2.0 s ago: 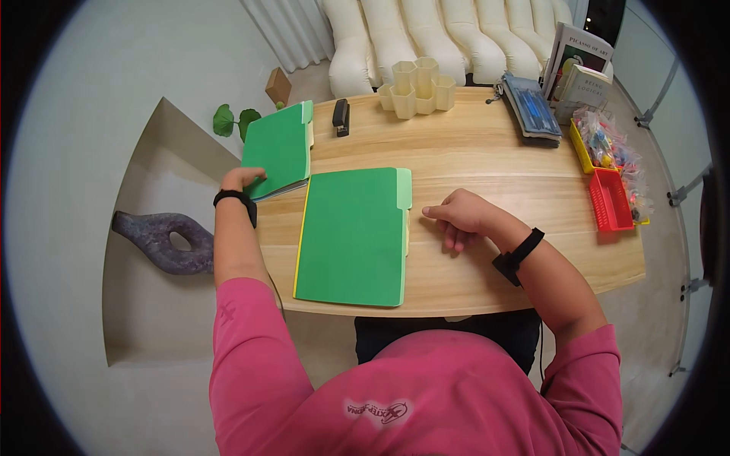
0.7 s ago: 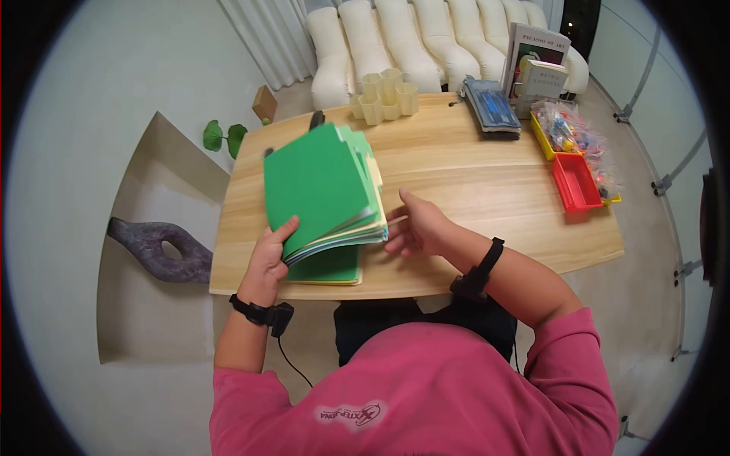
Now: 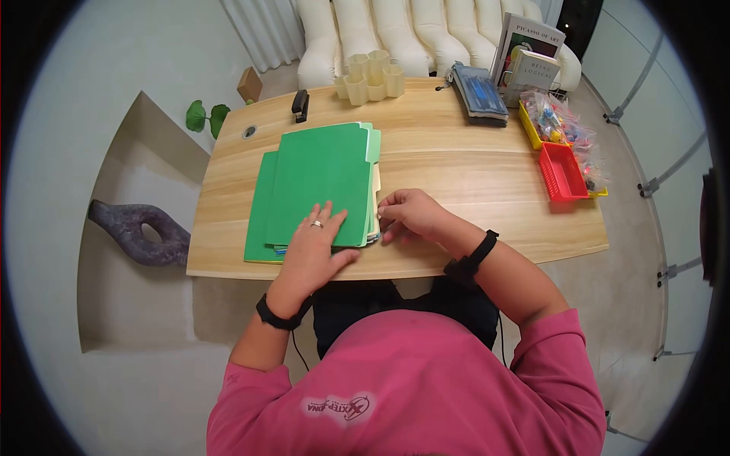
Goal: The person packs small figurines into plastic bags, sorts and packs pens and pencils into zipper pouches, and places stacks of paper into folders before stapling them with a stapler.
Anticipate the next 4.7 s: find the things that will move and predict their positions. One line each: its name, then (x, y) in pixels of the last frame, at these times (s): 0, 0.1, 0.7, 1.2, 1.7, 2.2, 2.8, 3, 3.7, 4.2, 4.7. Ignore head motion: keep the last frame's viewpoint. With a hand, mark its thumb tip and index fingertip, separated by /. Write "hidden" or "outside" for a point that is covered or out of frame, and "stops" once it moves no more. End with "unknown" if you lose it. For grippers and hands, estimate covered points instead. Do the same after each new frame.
green folder: (323, 185) (324, 185) (323, 180) (320, 187) (296, 187) (303, 187) (305, 191) (331, 190) (317, 184) (222, 205) (221, 209)
white paper sheets: hidden hidden hidden (350, 221) (339, 191) (346, 192) (397, 183) (447, 187) (444, 193) stops
left hand: (353, 256)/(342, 211) (349, 251)/(339, 214) (341, 230)/(330, 231) (311, 207)/(303, 234) (250, 223)/(271, 205) (261, 224)/(283, 206) (239, 220)/(261, 208) (297, 224)/(299, 228) (303, 236)/(301, 212) (224, 250)/(231, 229) (320, 236)/(309, 206)
right hand: (381, 211)/(380, 214) (381, 210)/(381, 214) (374, 211)/(381, 215) (375, 208)/(377, 213) (366, 211)/(375, 217) (361, 209)/(368, 213) (434, 199)/(433, 183) (483, 204)/(483, 188) (490, 190)/(506, 170) (423, 217)/(434, 198) (398, 221)/(396, 209)

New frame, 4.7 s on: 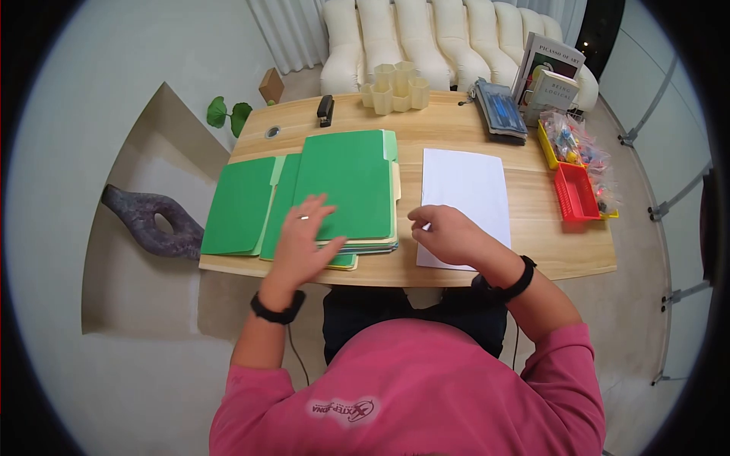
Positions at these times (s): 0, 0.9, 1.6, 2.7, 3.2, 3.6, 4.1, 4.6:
green folder: (344, 185) (345, 198) (332, 189) (349, 197) (355, 193) (342, 197) (233, 184) (241, 208)
white paper sheets: hidden (379, 232) (370, 201) (456, 215) (457, 207) stops
left hand: (340, 241)/(332, 210) (352, 230)/(354, 228) (305, 236)/(318, 221) (304, 235)/(319, 227) (373, 250)/(359, 221) (346, 246)/(348, 220) (235, 237)/(243, 215) (276, 234)/(271, 217)
right hand: (418, 231)/(416, 220) (410, 228)/(403, 217) (388, 232)/(397, 220) (486, 236)/(485, 237) (509, 227)/(529, 238) (520, 223)/(524, 242) stops

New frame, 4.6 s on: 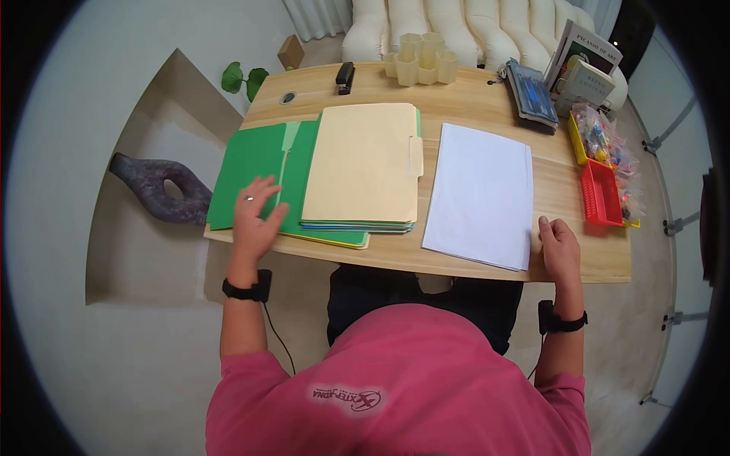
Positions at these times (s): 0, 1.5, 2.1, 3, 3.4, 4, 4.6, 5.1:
manila folder: (363, 163) (350, 178) (321, 177) (377, 175) (365, 180) (201, 135) (248, 177) (248, 177)
green folder: hidden hidden hidden hidden (347, 183) (347, 183) (347, 183) (358, 173)
white paper sheets: hidden (384, 210) (421, 170) (482, 194) stops
left hand: (284, 206)/(279, 188) (340, 209)/(346, 212) (298, 200)/(309, 196) (375, 232)/(360, 209) (359, 233)/(364, 204) (198, 196)/(200, 183) (255, 222)/(268, 193) (360, 227)/(360, 216)
right hand: (543, 218)/(546, 238) (414, 188)/(419, 176) (466, 185)/(467, 182) (530, 216)/(546, 221) (545, 210)/(543, 226) (548, 209)/(545, 226) (547, 209)/(545, 226) (519, 206)/(519, 221)

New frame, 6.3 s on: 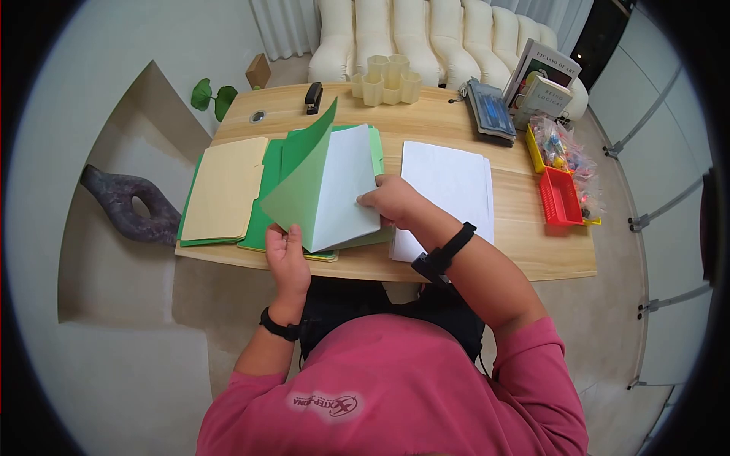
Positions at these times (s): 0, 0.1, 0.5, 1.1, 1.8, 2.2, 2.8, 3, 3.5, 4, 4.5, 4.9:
green folder: (308, 185) (302, 183) (322, 185) (327, 183) (296, 172) (212, 164) (221, 192) stops
green folder: hidden hidden hidden hidden (331, 183) (331, 183) (331, 183) (332, 182) (326, 175) (304, 178) (299, 175) (322, 181)
white paper sheets: (347, 189) (348, 185) (442, 190) (445, 199) stops
white paper sheets: hidden hidden hidden hidden hidden hidden hidden hidden (354, 204) (345, 183) (348, 175) (451, 185)
left hand: (296, 225)/(295, 217) (289, 224)/(288, 213) (289, 224)/(288, 213) (304, 228)/(298, 222) (259, 217)/(257, 201) (210, 215)/(216, 192) (331, 231)/(326, 202) (354, 236)/(348, 205) (314, 199)/(316, 199) (273, 202)/(284, 196) (270, 202)/(278, 197) (271, 206)/(280, 201)
right hand: (359, 199)/(365, 199) (369, 199)/(373, 196) (479, 214)/(477, 204) (493, 223)/(505, 217) (503, 224)/(506, 225) (504, 223)/(506, 225) (509, 222)/(509, 226) (490, 219)/(490, 222) (384, 198)/(385, 176) (368, 189)/(376, 187) (366, 182)/(370, 179) (487, 202)/(482, 190)

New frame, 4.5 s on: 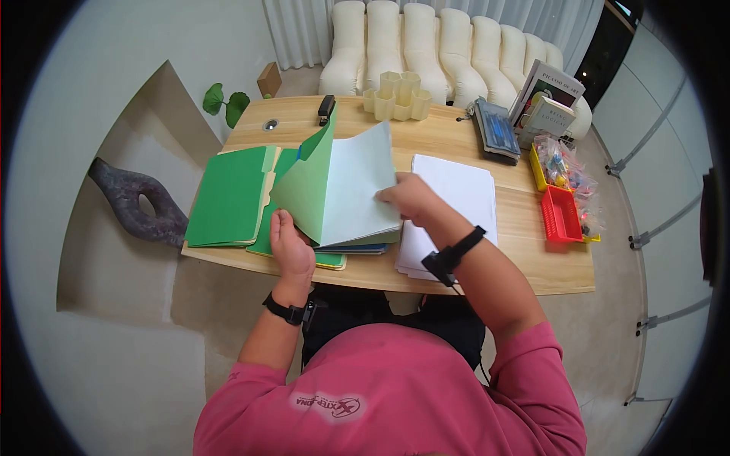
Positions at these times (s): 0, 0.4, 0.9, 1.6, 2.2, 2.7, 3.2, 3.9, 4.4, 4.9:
green folder: (314, 185) (335, 191) (342, 191) (351, 196) (217, 131) (238, 194) stops
blue folder: hidden hidden hidden hidden (340, 197) (340, 197) (342, 205) (304, 201) (303, 201) (321, 204)
white paper sheets: (359, 187) (457, 200) (458, 216) stops
white paper sheets: hidden hidden hidden hidden hidden hidden hidden (352, 209) (349, 207) (447, 203)
left hand: (282, 209)/(291, 205) (284, 213)/(293, 208) (286, 213)/(296, 209) (369, 251)/(359, 214) (211, 192)/(206, 174) (266, 229)/(268, 202) (364, 268)/(355, 231) (271, 226)/(280, 214) (269, 225)/(281, 213) (260, 226)/(271, 214)
right hand: (376, 195)/(380, 192) (490, 218)/(486, 206) (487, 236)/(484, 222) (503, 239)/(504, 249) (507, 236)/(507, 248) (507, 235)/(507, 247) (511, 235)/(511, 247) (376, 226)/(392, 216) (363, 222)/(366, 226) (483, 229)/(477, 220)

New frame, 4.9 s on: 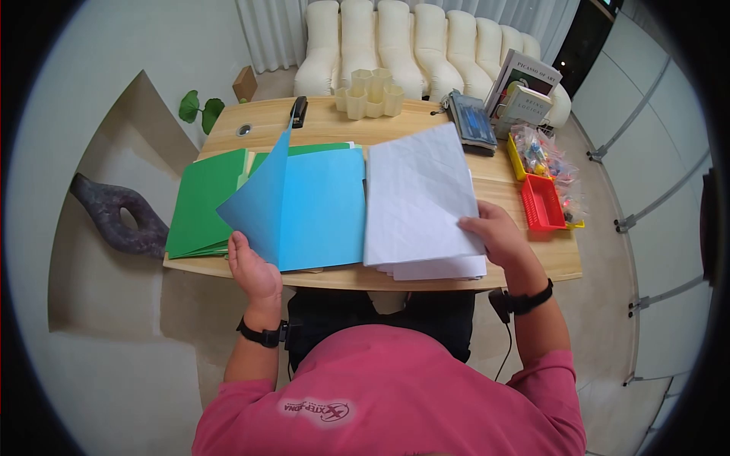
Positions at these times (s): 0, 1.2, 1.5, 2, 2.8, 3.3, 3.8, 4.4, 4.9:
blue folder: (294, 207) (195, 162) (212, 197) (208, 204) stops
green folder: hidden (311, 200) (311, 200) (311, 200) (307, 198) (293, 193) (293, 193) (305, 196) (303, 196)
white paper sheets: (421, 198) (430, 214) (430, 214) (430, 214) (430, 214) (430, 214) (430, 214) hidden hidden
white paper sheets: hidden hidden hidden hidden (342, 234) (325, 199) (404, 186) (428, 216) (428, 216)
left hand: (235, 233)/(244, 221) (182, 214)/(175, 201) (203, 245)/(212, 226) (342, 254)/(332, 213) (331, 227)/(328, 221) (261, 209)/(277, 210) (249, 211)/(265, 212) (332, 230)/(315, 203) (273, 228)/(273, 224)
right hand: (460, 223)/(454, 213) (486, 228)/(491, 238) (487, 229)/(491, 240) (423, 211)/(425, 217) (362, 226)/(368, 209) (338, 219)/(341, 220) (453, 222)/(448, 210) (491, 231)/(498, 230) (486, 230)/(486, 236)

